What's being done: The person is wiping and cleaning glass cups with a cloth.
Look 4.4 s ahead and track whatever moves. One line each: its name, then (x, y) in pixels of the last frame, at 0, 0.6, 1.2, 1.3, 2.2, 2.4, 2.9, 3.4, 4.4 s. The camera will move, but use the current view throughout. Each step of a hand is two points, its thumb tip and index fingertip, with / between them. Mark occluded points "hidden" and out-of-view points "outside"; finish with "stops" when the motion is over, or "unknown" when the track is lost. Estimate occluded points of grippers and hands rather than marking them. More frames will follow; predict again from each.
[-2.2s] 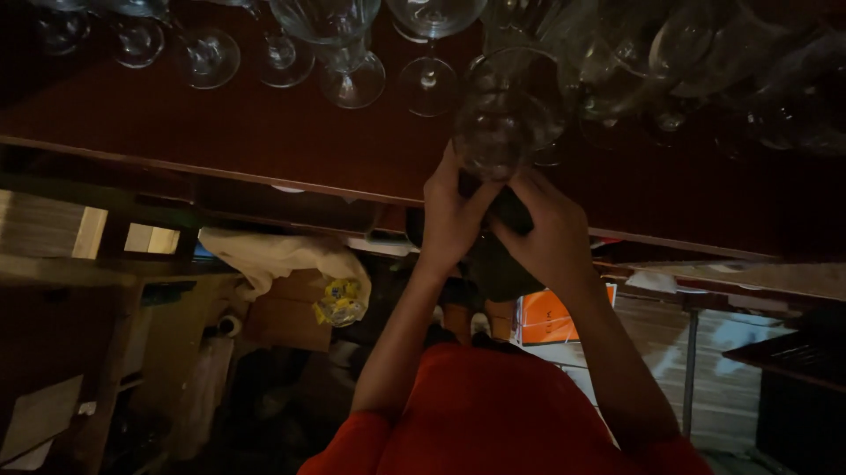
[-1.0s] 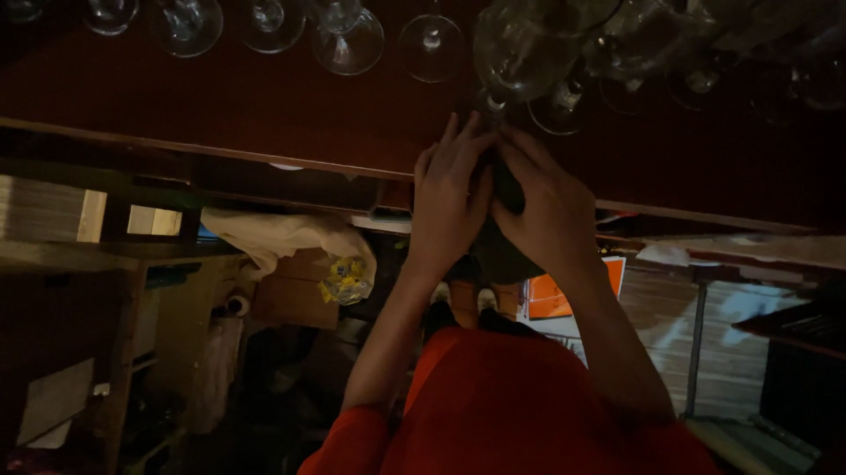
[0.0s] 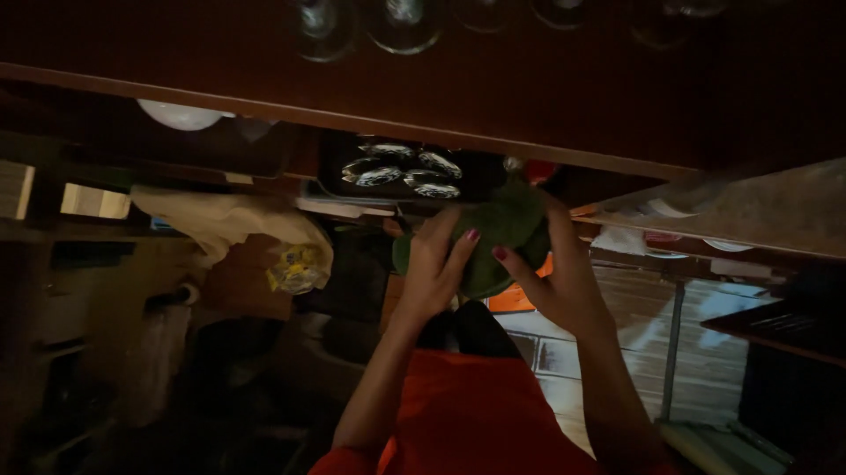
green cloth: (492, 240) (483, 264) (464, 325) (468, 330) (640, 384) (664, 374) (705, 348) (752, 325) (758, 316)
clear fluted glass: hidden hidden hidden hidden hidden hidden hidden (780, 231) (816, 225)
left hand: (472, 230)/(475, 210) (472, 274)/(470, 246) (452, 308)/(455, 299) (455, 316)/(458, 303) (639, 369)/(640, 353) (658, 357)/(663, 346) (698, 335)/(696, 321) (745, 279)/(757, 264) (770, 273)/(784, 250)
right hand: (500, 253)/(526, 194) (487, 261)/(509, 235) (472, 316)/(495, 293) (476, 323)/(499, 299) (663, 377)/(662, 358) (684, 361)/(689, 347) (717, 320)/(727, 322) (777, 261)/(800, 252) (783, 268)/(806, 260)

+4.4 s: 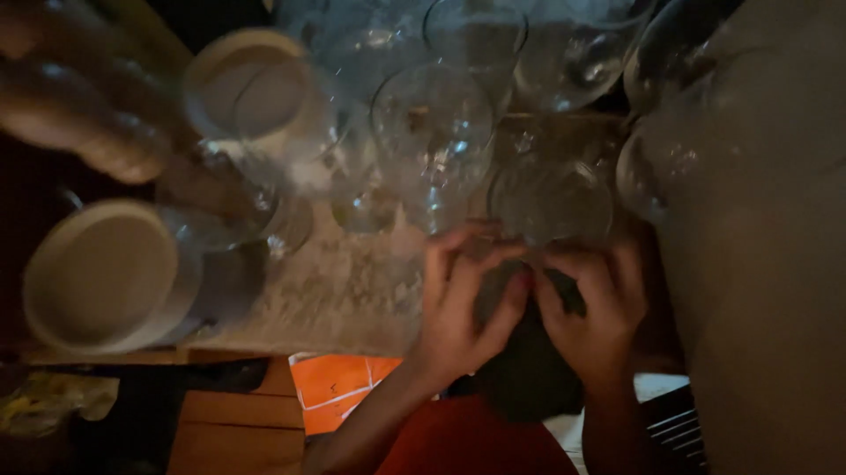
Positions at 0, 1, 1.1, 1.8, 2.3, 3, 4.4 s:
green cloth: (526, 343) (349, 445) (334, 442) (361, 442) outside outside outside
clear fluted glass: (549, 205) (349, 320) (325, 319) (274, 425) (125, 448) outside hidden
left hand: (516, 279)/(515, 243) (349, 352)/(329, 300) (312, 357)/(304, 312) (246, 445)/(249, 417) outside/(68, 444) outside unknown
right hand: (542, 270)/(555, 255) (342, 405)/(374, 389) (309, 426)/(328, 396) (367, 375)/(373, 350) (210, 408)/(202, 383) outside outside

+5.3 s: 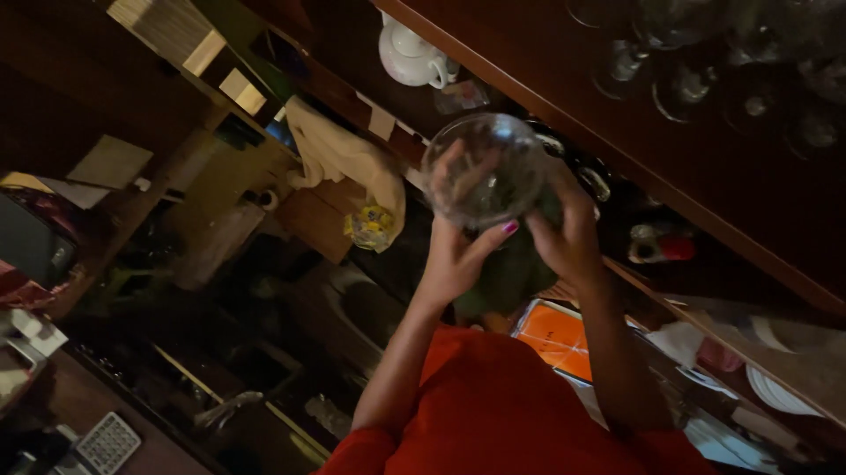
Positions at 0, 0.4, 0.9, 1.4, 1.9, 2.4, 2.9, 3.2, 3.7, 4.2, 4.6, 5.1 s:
green cloth: (516, 264) (541, 245) (617, 325) (701, 359) (730, 354) (726, 352) (650, 356) (564, 350) (525, 346) (531, 386) (568, 427) (620, 448)
clear fluted glass: (484, 172) (505, 162) (655, 248) (697, 258) (729, 249) (741, 239) (748, 243) (748, 243) hidden hidden hidden hidden
left hand: (514, 225)/(458, 148) (523, 201)/(474, 120) (686, 298)/(696, 194) (748, 325)/(746, 274) (802, 324)/(793, 260) (760, 302)/(778, 291) (640, 322)/(650, 305) (556, 322)/(557, 324) (526, 328)/(521, 334) (530, 366)/(528, 361) (567, 408)/(565, 402) (617, 439)/(616, 421)
right hand: (522, 205)/(524, 178) (524, 223)/(554, 180) (644, 274)/(692, 254) (739, 311)/(794, 296) (732, 329)/(816, 325) (725, 326)/(782, 305) (654, 331)/(681, 322) (571, 339)/(590, 329) (522, 349)/(554, 330) (540, 386)/(564, 382) (577, 434)/(607, 428) (635, 445)/(654, 445)

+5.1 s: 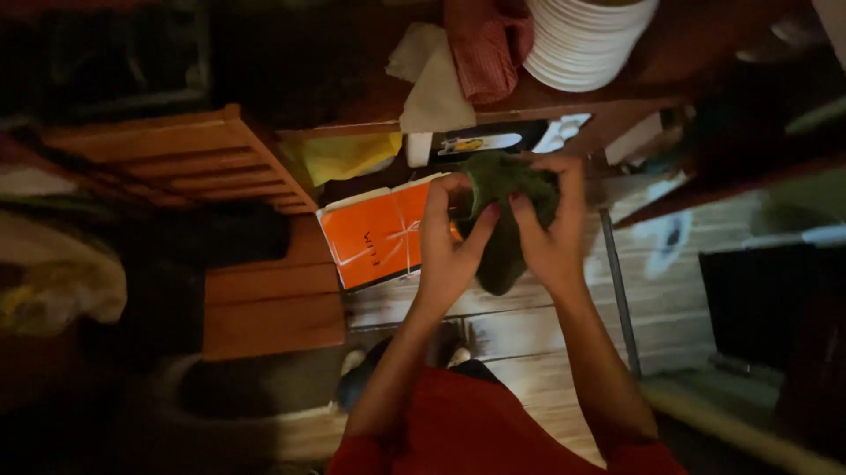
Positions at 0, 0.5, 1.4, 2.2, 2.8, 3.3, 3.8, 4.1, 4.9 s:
green cloth: (502, 214) (451, 167) (515, 56) (495, 76) (376, 168) (348, 279) (385, 296) (266, 333) (117, 295)
clear fluted glass: hidden hidden outside outside (323, 134) (316, 217) (308, 265) (216, 286) (8, 268)
left hand: (493, 207)/(472, 184) (419, 137)/(401, 116) outside (448, 38)/outside (307, 174)/(297, 124) (299, 238)/(307, 221) (327, 278)/(293, 278) (251, 300)/(217, 276) (16, 305)/outside
right hand: (515, 190)/(529, 164) (461, 119)/(453, 95) outside (481, 33)/outside (386, 80)/(424, 38) (342, 241)/(361, 188) (383, 239)/(399, 209) (256, 283)/(251, 249) (116, 343)/(94, 239)

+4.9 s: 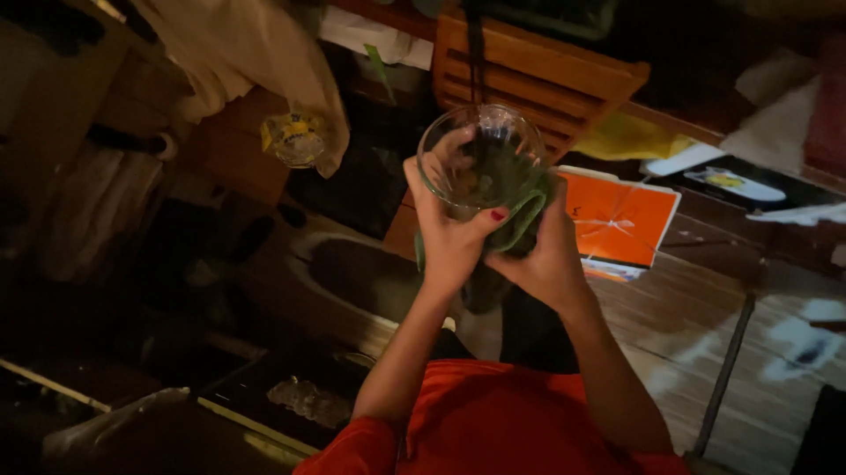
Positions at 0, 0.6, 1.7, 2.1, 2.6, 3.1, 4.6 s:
green cloth: (509, 218) (630, 128) hidden hidden hidden hidden hidden
clear fluted glass: (481, 164) (609, 41) hidden hidden hidden hidden hidden
left hand: (509, 204)/(457, 157) (633, 119)/(530, 47) unknown
right hand: (478, 249)/(527, 170) (564, 115)/(634, 19) unknown

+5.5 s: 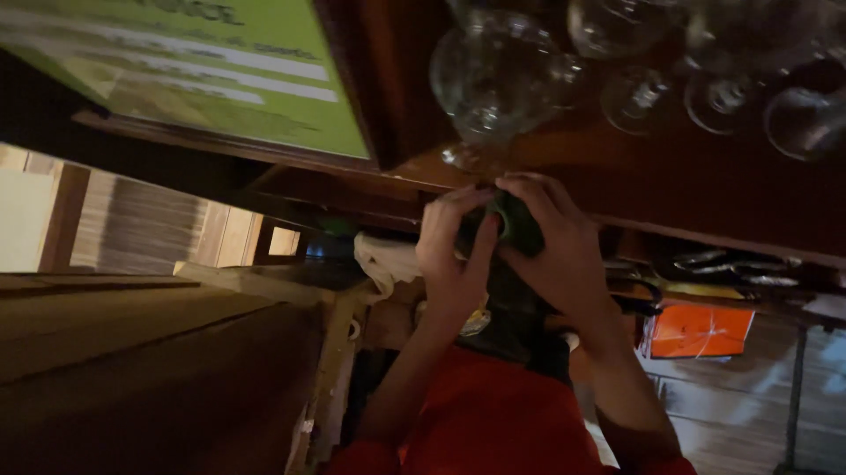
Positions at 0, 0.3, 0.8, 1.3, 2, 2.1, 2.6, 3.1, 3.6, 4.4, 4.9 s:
green cloth: (509, 244) (608, 257) (802, 316) (746, 341) (656, 370) (650, 375) (685, 387) (803, 433) outside outside outside
left hand: (489, 215)/(486, 193) (591, 271)/(575, 222) (763, 299)/(762, 286) (737, 321)/(727, 313) (644, 349)/(641, 352) (632, 349)/(628, 358) (684, 390)/(672, 371) (802, 450)/(792, 417) outside/(845, 414) outside outside
right hand: (500, 236)/(503, 178) (595, 252)/(635, 197) (799, 315)/outside (738, 343)/(760, 307) (672, 365)/(674, 353) (670, 369)/(671, 358) (712, 386)/(718, 378) (821, 431)/(832, 431) outside outside outside

